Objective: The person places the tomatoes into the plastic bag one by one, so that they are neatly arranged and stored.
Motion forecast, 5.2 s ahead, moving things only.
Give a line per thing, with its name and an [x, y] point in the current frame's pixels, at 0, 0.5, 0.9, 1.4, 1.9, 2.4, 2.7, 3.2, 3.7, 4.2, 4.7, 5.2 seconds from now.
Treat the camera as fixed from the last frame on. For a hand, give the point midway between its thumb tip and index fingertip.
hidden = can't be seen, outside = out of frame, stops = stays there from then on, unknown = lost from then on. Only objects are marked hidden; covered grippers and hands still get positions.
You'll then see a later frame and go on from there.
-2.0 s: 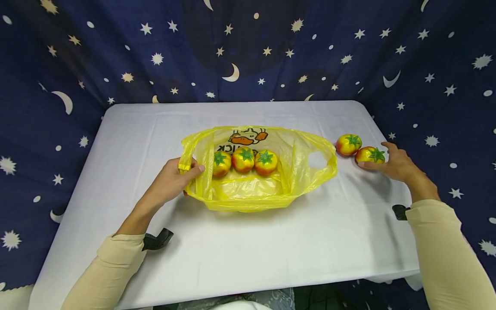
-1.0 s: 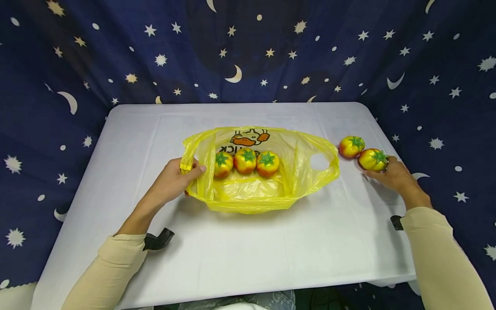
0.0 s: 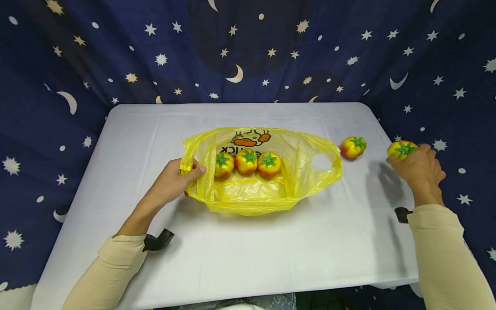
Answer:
red-yellow tomato with green top: [402, 152] [351, 115] [263, 154] [225, 186] [222, 188] [223, 189] [223, 189] [224, 187] stops
right hand: [416, 153] [358, 114] [269, 154] [232, 187] [230, 191] [231, 192] [230, 191] [228, 185] [235, 168] [261, 146] [295, 129] [322, 120]

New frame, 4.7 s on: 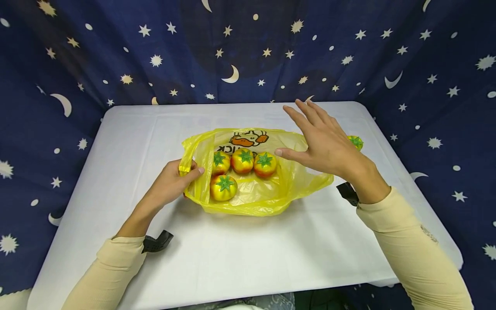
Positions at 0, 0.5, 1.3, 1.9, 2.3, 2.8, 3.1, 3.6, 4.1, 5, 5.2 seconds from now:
right hand: [290, 128] [317, 119] [342, 122] [348, 129] [349, 133] [350, 136] [351, 137] [350, 140] [351, 142] [348, 135] [347, 133]

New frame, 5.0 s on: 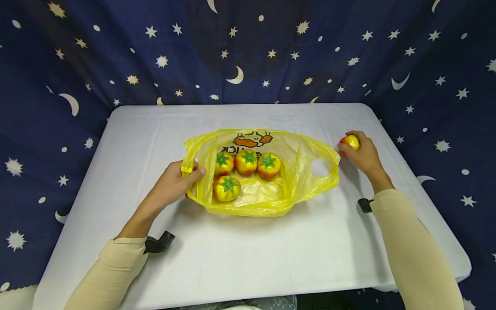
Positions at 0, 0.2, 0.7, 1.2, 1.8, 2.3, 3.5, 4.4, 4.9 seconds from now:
red-yellow tomato with green top: [350, 146] [348, 144] [346, 141] [346, 138] [343, 136] [338, 136] [285, 161] [258, 178] [254, 183]
right hand: [353, 137] [352, 134] [350, 130] [352, 126] [346, 125] [341, 126] [280, 160] [253, 180] [252, 182]

